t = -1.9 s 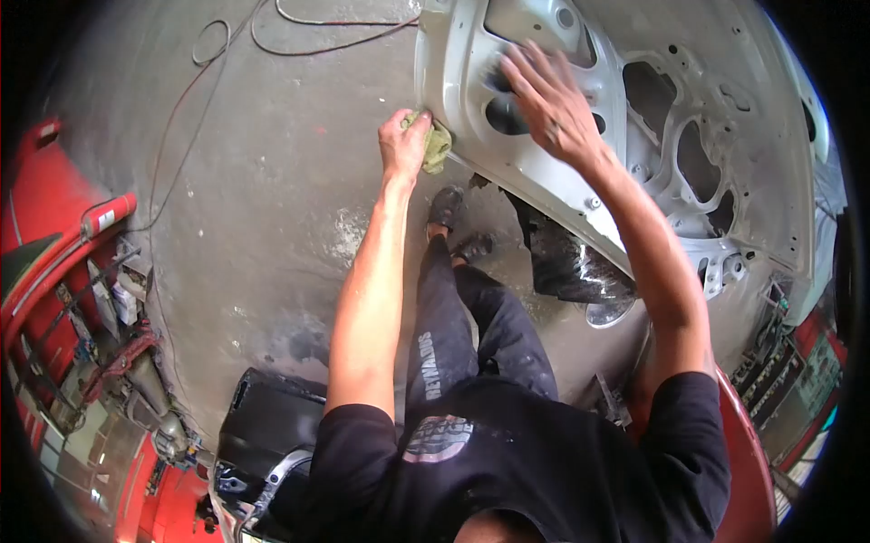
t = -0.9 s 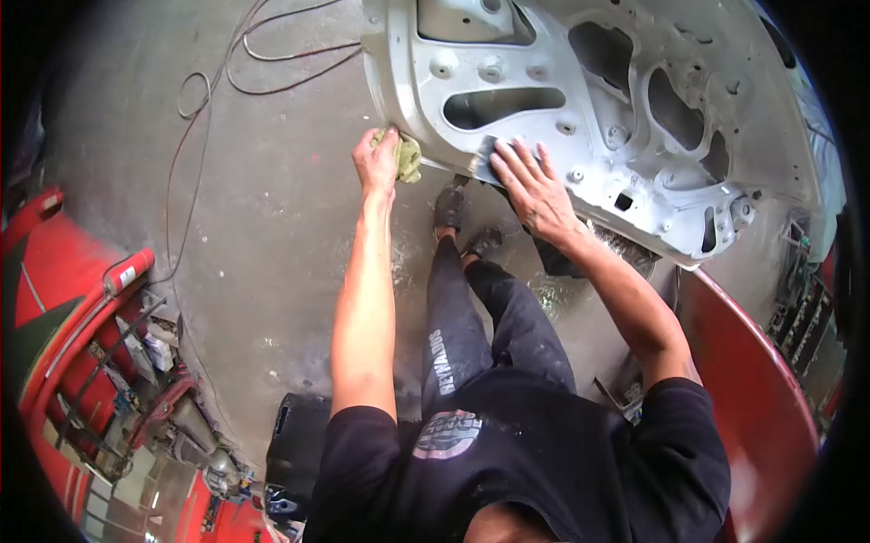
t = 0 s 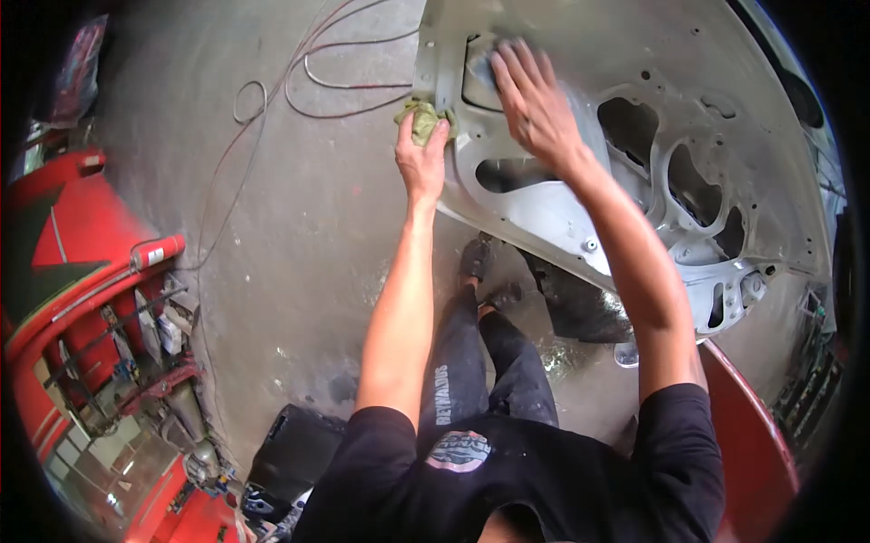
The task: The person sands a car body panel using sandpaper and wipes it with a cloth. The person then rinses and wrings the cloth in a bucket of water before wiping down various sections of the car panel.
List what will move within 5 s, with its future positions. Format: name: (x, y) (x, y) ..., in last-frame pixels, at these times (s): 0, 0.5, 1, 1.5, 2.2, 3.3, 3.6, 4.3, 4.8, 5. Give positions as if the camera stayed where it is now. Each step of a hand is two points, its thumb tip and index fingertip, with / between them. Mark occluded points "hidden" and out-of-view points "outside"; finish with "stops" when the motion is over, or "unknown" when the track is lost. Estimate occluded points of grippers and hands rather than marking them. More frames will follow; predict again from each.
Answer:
yellow-green cloth: (423, 121) (420, 118) (418, 123) (419, 122) (422, 122) (422, 124) (421, 124) (421, 125) (422, 120) (480, 126)
blue-gray sandpaper block: (488, 67) (458, 64) (457, 78) (470, 105) (496, 74) (468, 110) (534, 149) (563, 84) (578, 126) (596, 270)
left hand: (446, 123)/(423, 110) (440, 124)/(417, 112) (435, 128)/(413, 118) (436, 129)/(413, 118) (440, 127)/(418, 116) (438, 129)/(418, 116) (438, 128)/(418, 117) (438, 129)/(420, 118) (433, 129)/(416, 113) (487, 145)/(491, 122)
right hand: (513, 93)/(497, 54) (472, 75)/(471, 60) (477, 89)/(463, 79) (501, 113)/(459, 100) (520, 101)/(505, 64) (497, 132)/(472, 107) (560, 171)/(542, 144) (572, 116)/(565, 81) (583, 161)/(587, 127) (605, 298)/(605, 266)

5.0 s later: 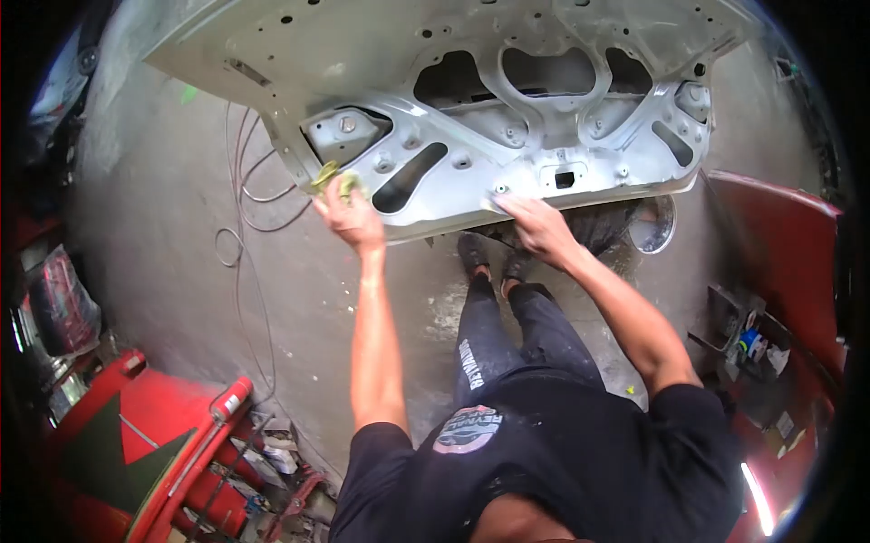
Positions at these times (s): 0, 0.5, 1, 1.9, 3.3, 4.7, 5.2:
yellow-green cloth: (340, 183) (507, 70) (570, 179) (692, 211) (681, 229) hidden outside
blue-gray sandpaper block: (498, 205) (623, 344) (634, 400) (688, 364) (696, 281) (748, 274) (756, 281)
left hand: (354, 189)/(342, 176) (522, 97)/(525, 83) (572, 213)/(578, 193) (690, 222)/(692, 214) (680, 241)/(683, 229) unknown
right hand: (524, 219)/(501, 197) (626, 353)/(626, 337) (637, 404)/(638, 391) (692, 367)/(690, 356) (702, 284)/(698, 277) (753, 279)/(750, 271) (761, 284)/(760, 275)

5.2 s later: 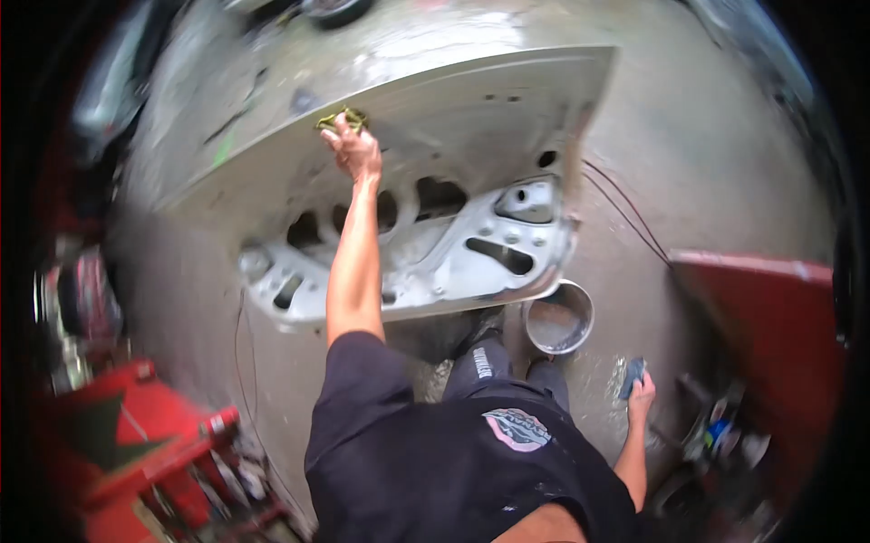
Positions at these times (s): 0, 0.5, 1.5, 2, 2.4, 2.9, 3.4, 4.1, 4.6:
yellow-green cloth: (345, 122) (611, 70) (400, 116) (513, 137) (460, 171) (494, 180) (541, 147) (539, 206) (550, 253)
blue-gray sandpaper block: (632, 377) (628, 432) (636, 424) (635, 425) (625, 416) (616, 425) (614, 432) (602, 426) (597, 436)
left hand: (362, 130)/(341, 115) (601, 98)/(609, 85) (419, 140)/(410, 108) (534, 154)/(523, 133) (471, 184)/(473, 172) (494, 183)/(501, 175) (525, 166)/(532, 162) (538, 230)/(543, 219) (543, 275)/(551, 271)
right hand: (638, 381)/(642, 370) (629, 437)/(635, 428) (640, 429)/(645, 419) (637, 430)/(641, 418) (628, 424)/(632, 413) (620, 430)/(624, 420) (616, 438)/(619, 428) (605, 432)/(607, 421) (599, 442)/(601, 431)

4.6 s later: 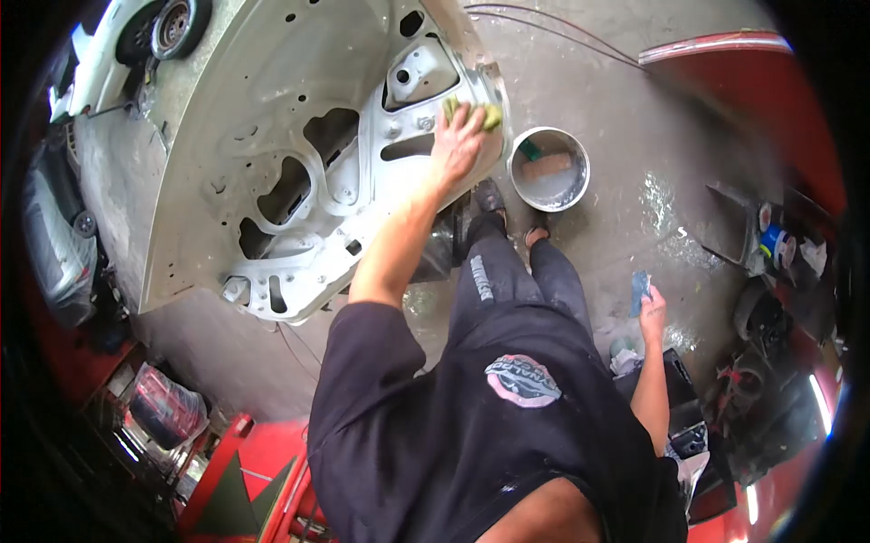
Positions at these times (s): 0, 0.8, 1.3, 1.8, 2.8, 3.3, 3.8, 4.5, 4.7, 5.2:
yellow-green cloth: (473, 115) (543, 172) (538, 210) (213, 147) (153, 296) (145, 305) (205, 298) (190, 318) (188, 291) (233, 227)
blue-gray sandpaper block: (640, 293) (606, 310) (625, 290) (609, 285) (441, 343) (451, 348) (436, 345) (433, 346) (442, 357) (433, 360)
left hand: (479, 143)/(486, 133) (543, 183)/(545, 177) (533, 225)/(540, 203) (236, 162)/(231, 153) (165, 290)/(150, 289) (156, 303)/(143, 306) (211, 295)/(207, 295) (194, 315)/(186, 320) (196, 281)/(189, 287) (245, 239)/(245, 230)
right hand: (645, 299)/(644, 285) (612, 314)/(610, 309) (629, 294)/(625, 284) (615, 289)/(613, 280) (445, 351)/(444, 336) (454, 354)/(454, 341) (437, 350)/(439, 336) (434, 354)/(436, 338) (442, 364)/(446, 348) (434, 367)/(437, 355)

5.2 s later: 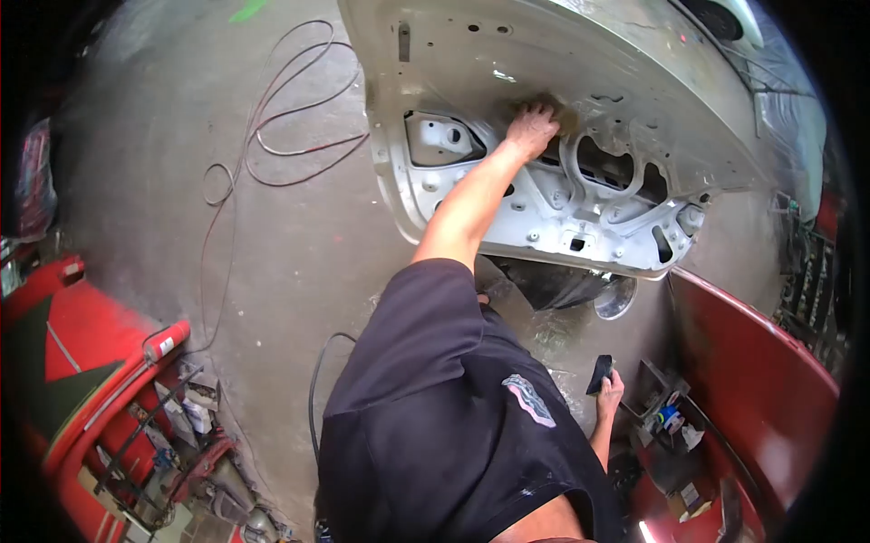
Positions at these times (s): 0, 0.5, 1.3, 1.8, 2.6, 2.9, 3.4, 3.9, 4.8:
yellow-green cloth: (546, 111) (567, 101) (651, 182) (572, 207) (497, 132) (472, 178) (402, 176) (504, 251) (562, 236)
blue-gray sandpaper block: (600, 375) (584, 397) (540, 426) (571, 411) (579, 406) (572, 401) (575, 387) (578, 389) (562, 408)
left hand: (544, 134)/(549, 129) (571, 121)/(575, 108) (641, 192)/(648, 195) (561, 227)/(572, 225) (500, 159)/(505, 137) (469, 205)/(475, 192) (421, 192)/(403, 173) (498, 262)/(498, 247) (564, 258)/(573, 250)
right hand: (607, 380)/(606, 372) (590, 403)/(592, 393) (543, 431)/(546, 422) (576, 414)/(578, 404) (585, 412)/(584, 405) (578, 407)/(580, 397) (581, 391)/(581, 382) (584, 393)/(585, 382) (568, 414)/(572, 405)

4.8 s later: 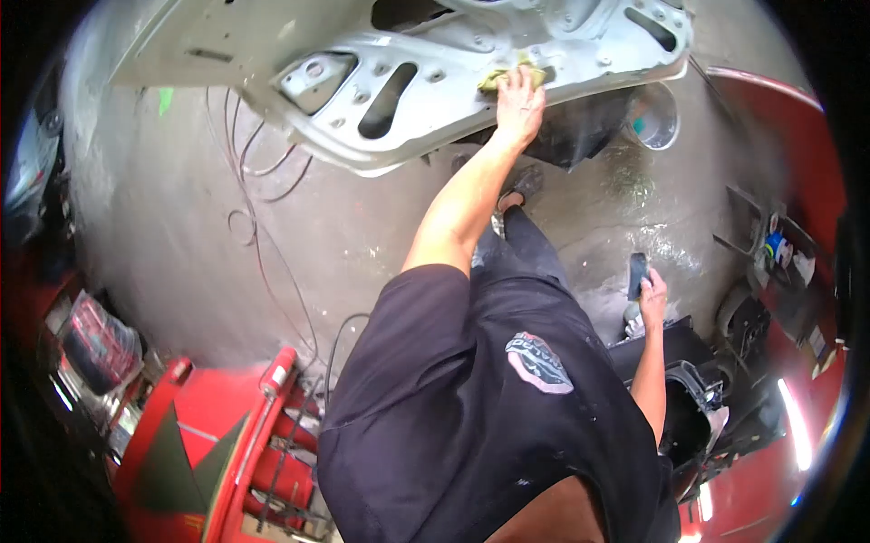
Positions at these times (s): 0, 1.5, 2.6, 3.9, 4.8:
yellow-green cloth: (514, 76) (654, 42) (710, 55) (490, 120) (399, 152)
blue-gray sandpaper block: (638, 276) (688, 268) (686, 273) (670, 265) (659, 269)
left hand: (533, 98)/(538, 83) (651, 71)/(661, 53) (708, 65)/(717, 64) (484, 154)/(487, 138) (416, 169)/(413, 153)
right hand: (646, 282)/(648, 269) (693, 273)/(692, 263) (690, 277)/(689, 268) (676, 271)/(674, 260) (667, 274)/(666, 261)

